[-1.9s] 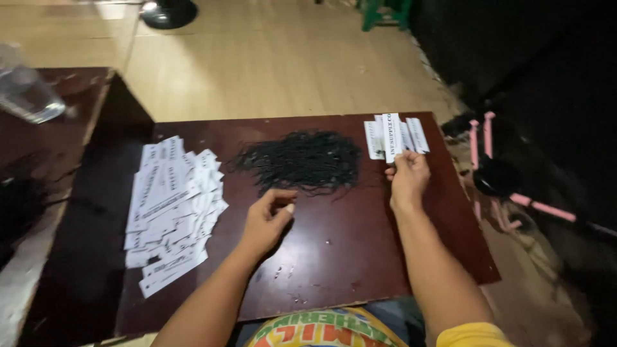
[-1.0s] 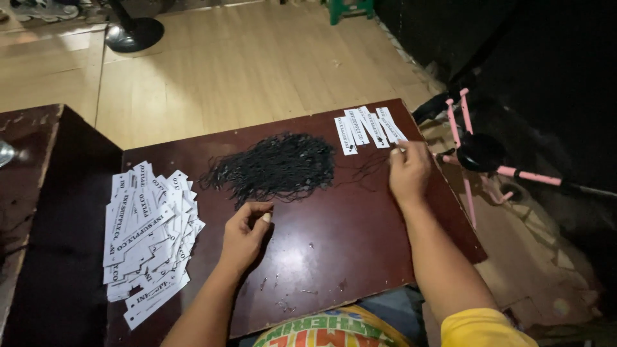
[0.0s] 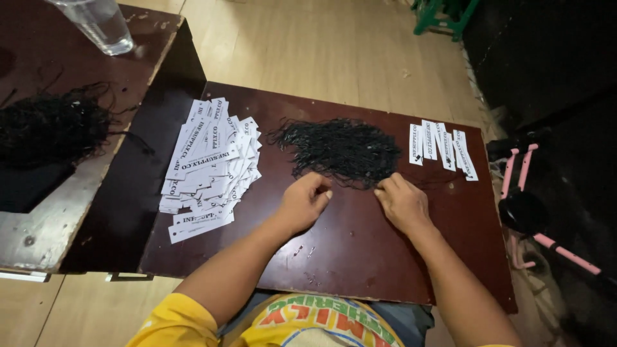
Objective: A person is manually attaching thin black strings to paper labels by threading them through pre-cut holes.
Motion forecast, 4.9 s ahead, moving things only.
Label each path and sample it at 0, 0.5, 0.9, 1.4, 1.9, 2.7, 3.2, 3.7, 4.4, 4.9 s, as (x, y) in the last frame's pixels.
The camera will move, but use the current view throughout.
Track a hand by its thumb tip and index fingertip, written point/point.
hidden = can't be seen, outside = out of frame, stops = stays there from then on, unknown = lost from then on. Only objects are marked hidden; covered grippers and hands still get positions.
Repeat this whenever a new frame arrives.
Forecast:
white printed paper label: hidden hidden hidden hidden hidden hidden hidden (246, 176) (259, 189) (259, 214)
thin black string: hidden (376, 174) (393, 172) (392, 177) (344, 182) (302, 187) (262, 183) (267, 185) (270, 180) (265, 190)
left hand: (329, 193)/(330, 185) (371, 186)/(377, 164) (351, 153)/(347, 151) (315, 158)/(310, 159) (323, 186)/(325, 177) (292, 177)/(291, 165) (223, 162)/(209, 151) (239, 196)/(242, 171) (256, 205)/(260, 173) (256, 194)/(262, 186)
right hand: (376, 190)/(380, 188) (380, 175)/(383, 177) (405, 172)/(405, 174) (405, 174)/(405, 175) (359, 191)/(360, 182) (309, 189)/(307, 192) (265, 182)/(262, 180) (272, 180)/(269, 179) (272, 180)/(271, 179) (268, 189)/(266, 189)

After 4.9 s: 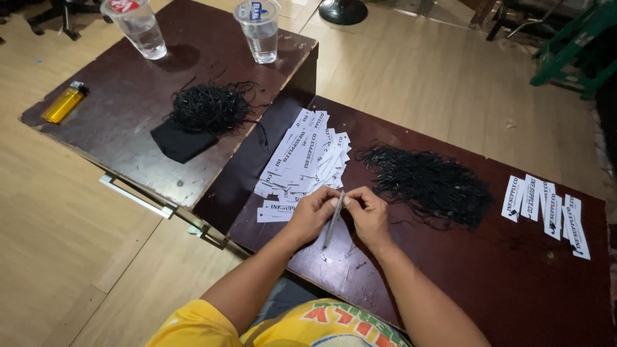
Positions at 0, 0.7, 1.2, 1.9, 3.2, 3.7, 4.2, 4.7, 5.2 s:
white printed paper label: (334, 220) (335, 223) (335, 223) (335, 224) (376, 224) (397, 237) (384, 235) (385, 237) (390, 236)
thin black string: (344, 200) (344, 200) (343, 199) (342, 199) (391, 203) (412, 219) (408, 224) (410, 222) (414, 221)
left hand: (336, 200)/(342, 195) (336, 204)/(341, 200) (336, 202)/(342, 195) (334, 199)/(341, 198) (386, 205)/(391, 197) (405, 215)/(412, 213) (406, 221)/(409, 221) (408, 220)/(410, 222) (413, 215)/(415, 221)
right hand: (347, 199)/(346, 199) (348, 196)/(347, 200) (346, 198)/(345, 202) (344, 199)/(344, 201) (392, 203)/(392, 201) (414, 221)/(416, 219) (409, 227)/(415, 221) (410, 225)/(417, 218) (412, 220)/(416, 217)

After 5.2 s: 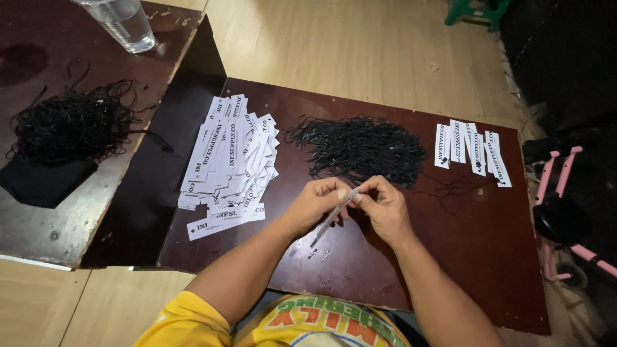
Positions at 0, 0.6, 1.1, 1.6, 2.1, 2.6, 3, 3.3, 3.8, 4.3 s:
white printed paper label: (334, 217) (339, 221) (347, 223) (341, 213) (342, 201) (329, 228) (375, 156) (417, 143) (490, 155) (499, 161)
thin black string: (354, 196) (353, 194) (352, 198) (356, 191) (348, 195) (344, 200) (387, 182) (410, 176) (467, 191) (471, 189)
left hand: (350, 192)/(354, 197) (350, 194)/(355, 195) (352, 196)/(354, 194) (349, 189)/(355, 185) (348, 192)/(351, 192) (343, 191)/(346, 197) (293, 153)/(295, 157) (325, 171)/(323, 176) (361, 224)/(369, 209) (336, 186)/(341, 177)
right hand: (353, 194)/(356, 191) (354, 194)/(357, 196) (353, 198)/(356, 201) (362, 189)/(361, 192) (354, 195)/(355, 196) (346, 202)/(346, 198) (395, 173)/(393, 180) (419, 168)/(415, 169) (489, 182)/(490, 182) (504, 186)/(519, 184)

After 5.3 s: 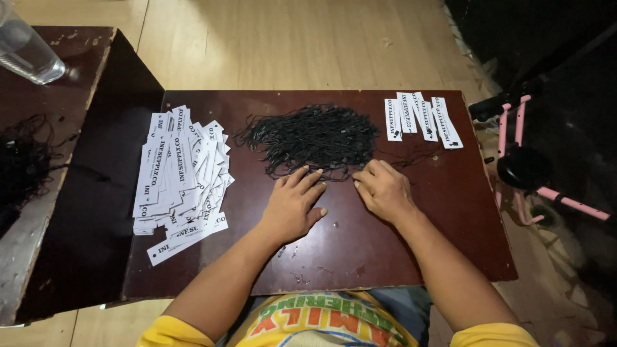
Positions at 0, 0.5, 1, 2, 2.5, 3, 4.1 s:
thin black string: (342, 175) (342, 176) (351, 176) (353, 178) (366, 171) (364, 171) (322, 189)
left hand: (326, 212)/(324, 186) (326, 213)/(325, 186) (325, 213)/(325, 186) (325, 212)/(325, 186) (327, 211)/(323, 184) (355, 180)/(351, 176) (323, 189)/(325, 165)
right hand: (355, 181)/(356, 178) (357, 183)/(355, 179) (361, 175)/(362, 175) (365, 179)/(364, 177) (375, 173)/(376, 172) (373, 172)/(368, 170) (325, 198)/(324, 195)

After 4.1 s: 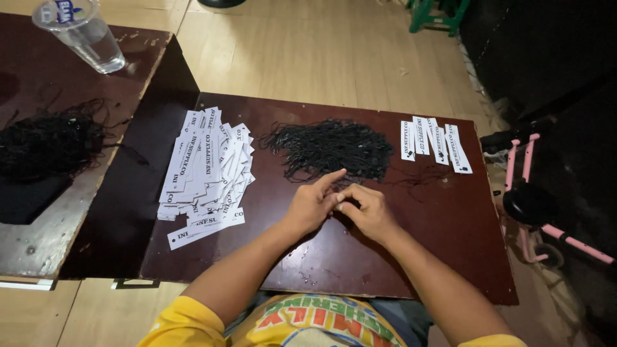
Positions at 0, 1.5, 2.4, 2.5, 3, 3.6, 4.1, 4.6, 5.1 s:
white printed paper label: hidden hidden (207, 154) (203, 151) (236, 193) (246, 191) (251, 187) (246, 186) (256, 189)
thin black string: (337, 196) (263, 189) (262, 189) (262, 189) (271, 181) (260, 194) (263, 187) (260, 185) (270, 170)
left hand: (338, 196)/(342, 174) (215, 169)/(194, 165) (216, 170)/(213, 173) (209, 169)/(209, 171) (206, 182)/(215, 179) (238, 173)/(242, 159) (238, 178)/(241, 164) (236, 177)/(237, 163) (249, 173)/(256, 160)
right hand: (339, 204)/(339, 201) (263, 183)/(262, 185) (262, 182)/(261, 184) (262, 183)/(262, 185) (274, 175)/(268, 176) (258, 192)/(258, 194) (260, 185)/(259, 185) (259, 181)/(258, 186) (272, 168)/(270, 169)

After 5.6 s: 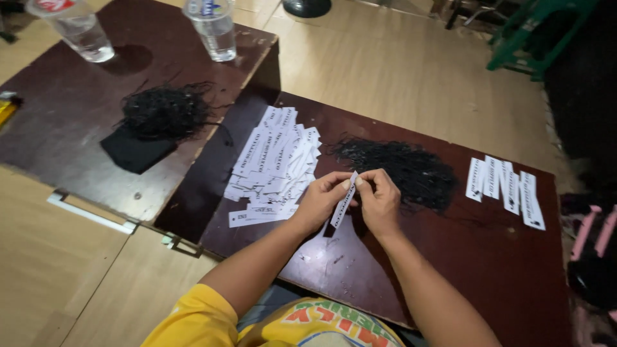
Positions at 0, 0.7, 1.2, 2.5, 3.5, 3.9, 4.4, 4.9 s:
white printed paper label: (344, 200) (380, 219) (372, 220) (380, 230) stops
thin black string: (359, 180) (394, 202) (390, 204) (385, 206) stops
left hand: (350, 182)/(356, 174) (387, 204)/(395, 197) (382, 199)/(390, 198) (382, 205)/(382, 207) stops
right hand: (360, 179)/(359, 180) (397, 200)/(395, 202) (394, 204)/(394, 206) (391, 207)/(389, 210) stops

